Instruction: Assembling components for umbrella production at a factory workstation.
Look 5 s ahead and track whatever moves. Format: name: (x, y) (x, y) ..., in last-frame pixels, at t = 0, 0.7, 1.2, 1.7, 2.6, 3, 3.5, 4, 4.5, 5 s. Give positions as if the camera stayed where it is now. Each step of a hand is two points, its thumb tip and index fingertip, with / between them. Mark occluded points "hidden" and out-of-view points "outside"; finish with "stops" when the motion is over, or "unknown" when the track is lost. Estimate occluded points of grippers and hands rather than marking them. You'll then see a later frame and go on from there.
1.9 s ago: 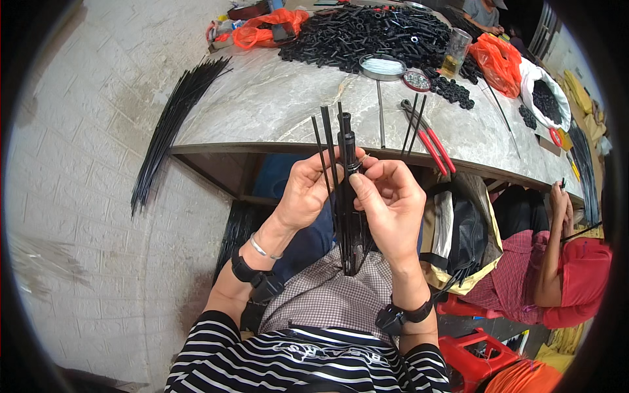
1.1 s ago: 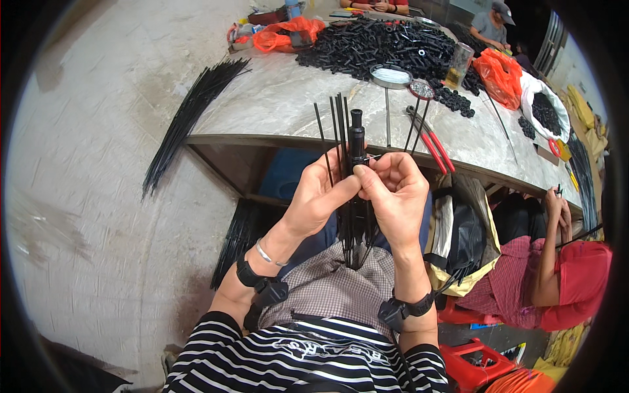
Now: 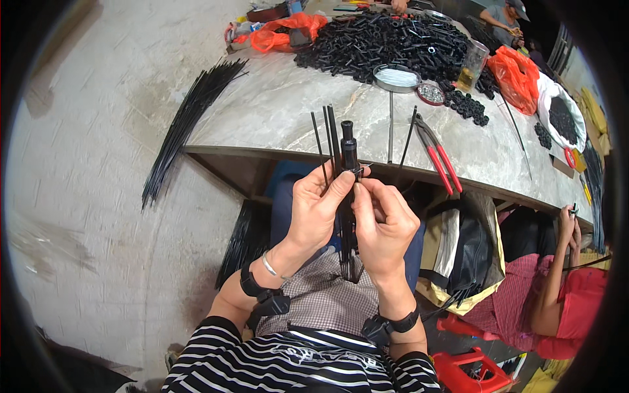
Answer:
black umbrella rib bundle with plastic runner: (347, 187) (349, 188) (349, 192) (339, 191) (336, 193) (339, 199) (336, 196) (344, 183) (251, 123) (289, 112)
left hand: (348, 174)/(355, 158) (349, 176)/(358, 157) (342, 175)/(361, 163) (335, 174)/(351, 165) (334, 173)/(352, 162) (336, 183)/(355, 173) (328, 183)/(350, 173) (340, 145)/(352, 140) (223, 52)/(233, 58) (256, 1)/(282, 0)
right hand: (360, 190)/(365, 182) (360, 191)/(365, 184) (358, 191)/(383, 184) (350, 196)/(364, 165) (345, 235)/(351, 221) (351, 201)/(369, 195) (344, 192)/(361, 182) (382, 184)/(389, 173) (409, 218)/(408, 216) (403, 224)/(398, 224)

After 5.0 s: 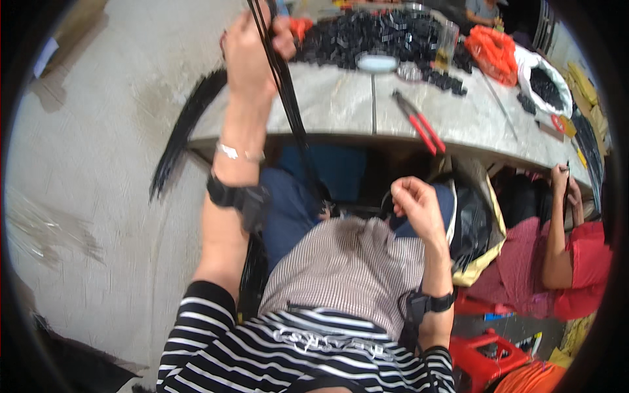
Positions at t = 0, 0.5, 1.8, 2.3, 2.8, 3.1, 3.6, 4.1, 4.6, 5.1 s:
black umbrella rib bundle with plastic runner: (285, 88) (351, 123) (314, 130) (315, 131) (325, 124) (324, 129) (321, 131) (330, 135) stops
red-handled pincer pliers: (418, 121) (418, 121) (418, 121) (418, 121) (418, 121) (424, 126) (405, 139) (377, 172) (374, 172) (378, 175)
left hand: (257, 6)/(275, 5) (352, 109)/(366, 92) (305, 129)/(328, 113) (302, 132)/(331, 115) (321, 137)/(350, 113) (322, 120)/(346, 124) (308, 109)/(339, 124) (318, 118)/(354, 128) stops
right hand: (395, 189)/(392, 190) (376, 123)/(376, 116) (330, 128)/(331, 140) (330, 130)/(333, 140) (345, 124)/(347, 133) (421, 137)/(434, 120) (406, 149)/(402, 146) (392, 178)/(381, 183) (391, 179)/(379, 182) (387, 182)/(384, 195)

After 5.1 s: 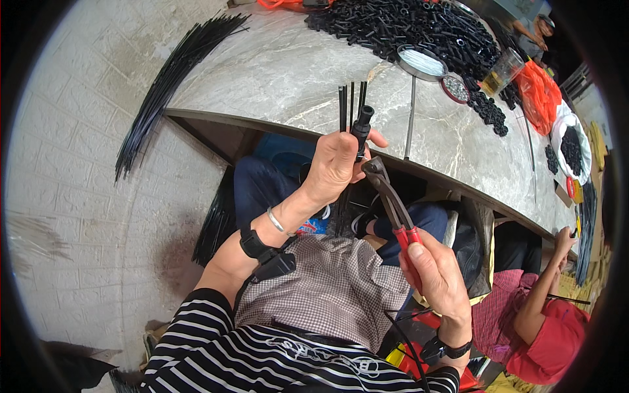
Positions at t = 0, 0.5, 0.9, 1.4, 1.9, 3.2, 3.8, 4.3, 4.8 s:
black umbrella rib bundle with plastic runner: (353, 159) (352, 157) (350, 164) (348, 167) (346, 164) (346, 166) (331, 162) (346, 173) (353, 178)
red-handled pincer pliers: (401, 224) (390, 231) (387, 238) (391, 228) (393, 227) (380, 230) (392, 222) (393, 146) (392, 142)
left hand: (346, 140)/(381, 148) (345, 140)/(382, 151) (335, 147)/(378, 155) (338, 144)/(369, 167) (352, 144)/(365, 167) (331, 134)/(363, 166) (302, 118)/(359, 147) (320, 132)/(387, 142) (339, 143)/(391, 157)
right hand: (412, 245)/(399, 248) (413, 257)/(386, 279) (411, 265)/(384, 270) (390, 254)/(402, 221) (393, 254)/(401, 225) (375, 265)/(383, 244) (389, 253)/(394, 214) (359, 181)/(384, 141) (361, 180)/(382, 148)

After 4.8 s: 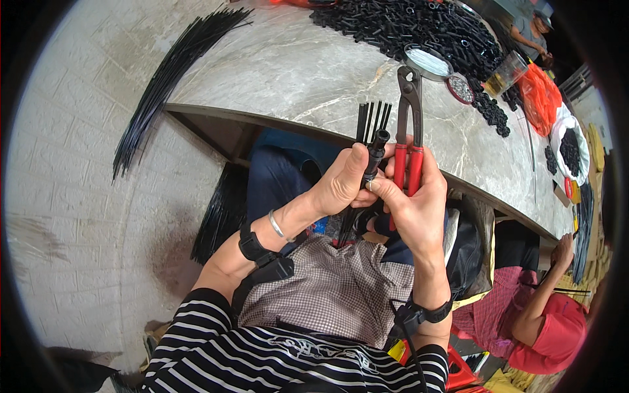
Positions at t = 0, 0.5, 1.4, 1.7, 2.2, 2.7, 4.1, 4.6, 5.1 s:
black umbrella rib bundle with plastic runner: (366, 177) (351, 154) (361, 165) (358, 165) (363, 171) (368, 172) (360, 183) (378, 179) (374, 161)
red-handled pincer pliers: (409, 142) (405, 224) (398, 241) (397, 239) (399, 246) (405, 236) (404, 248) (418, 257) (397, 227)
left hand: (356, 142)/(401, 156) (338, 117)/(383, 139) (354, 146)/(392, 155) (351, 146)/(388, 153) (364, 157)/(393, 166) (370, 152)/(393, 168) (349, 161)/(392, 176) (381, 152)/(409, 172) (373, 134)/(398, 164)
right hand: (373, 179)/(394, 147) (406, 254)/(396, 225) (411, 258)/(391, 242) (409, 261)/(388, 245) (403, 277)/(393, 259) (404, 262)/(408, 237) (402, 275)/(414, 247) (429, 296)/(409, 289) (384, 264)/(393, 230)

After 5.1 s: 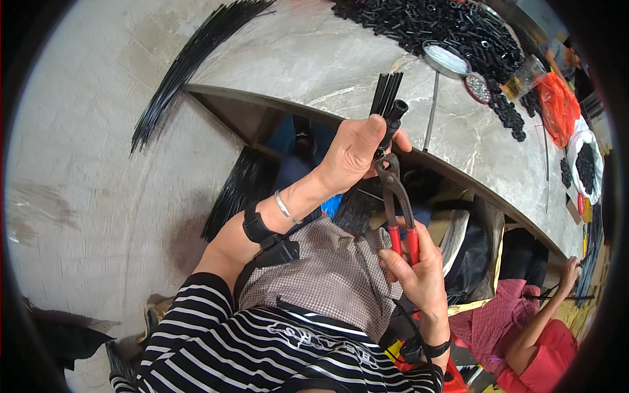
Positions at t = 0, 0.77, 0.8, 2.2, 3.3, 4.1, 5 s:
black umbrella rib bundle with plastic runner: (376, 147) (369, 144) (369, 144) (351, 136) (359, 129) stops
red-handled pincer pliers: (400, 218) (406, 222) (405, 222) (443, 175) (447, 129) stops
left hand: (374, 119)/(403, 154) (364, 113)/(390, 155) (364, 111)/(390, 154) (345, 100)/(372, 133) (361, 122)/(374, 140) (357, 128)/(377, 144) (359, 127)/(376, 143)
right hand: (383, 254)/(395, 221) (399, 240)/(410, 212) (399, 241)/(410, 212) (440, 193)/(444, 176) (449, 153)/(458, 131) (483, 102)/(484, 103) (499, 91)/(492, 90)

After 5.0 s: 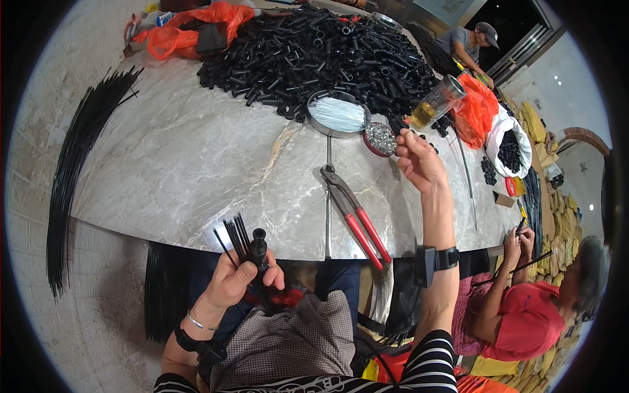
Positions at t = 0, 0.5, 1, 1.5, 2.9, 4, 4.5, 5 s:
black umbrella rib bundle with plastic runner: (253, 259) (256, 278) (263, 319) (273, 336) (291, 322) (281, 320) (280, 320) (275, 318)
left hand: (250, 271)/(274, 265) (255, 281)/(277, 277) (260, 327)/(281, 307) (277, 346)/(296, 325) (291, 326)/(315, 298) (279, 333)/(305, 297) (279, 333)/(302, 295) (273, 331)/(298, 294)
right hand: (409, 132)/(400, 131) (392, 222)/(381, 220) (366, 312)/(350, 307) (353, 329)/(343, 313) unknown

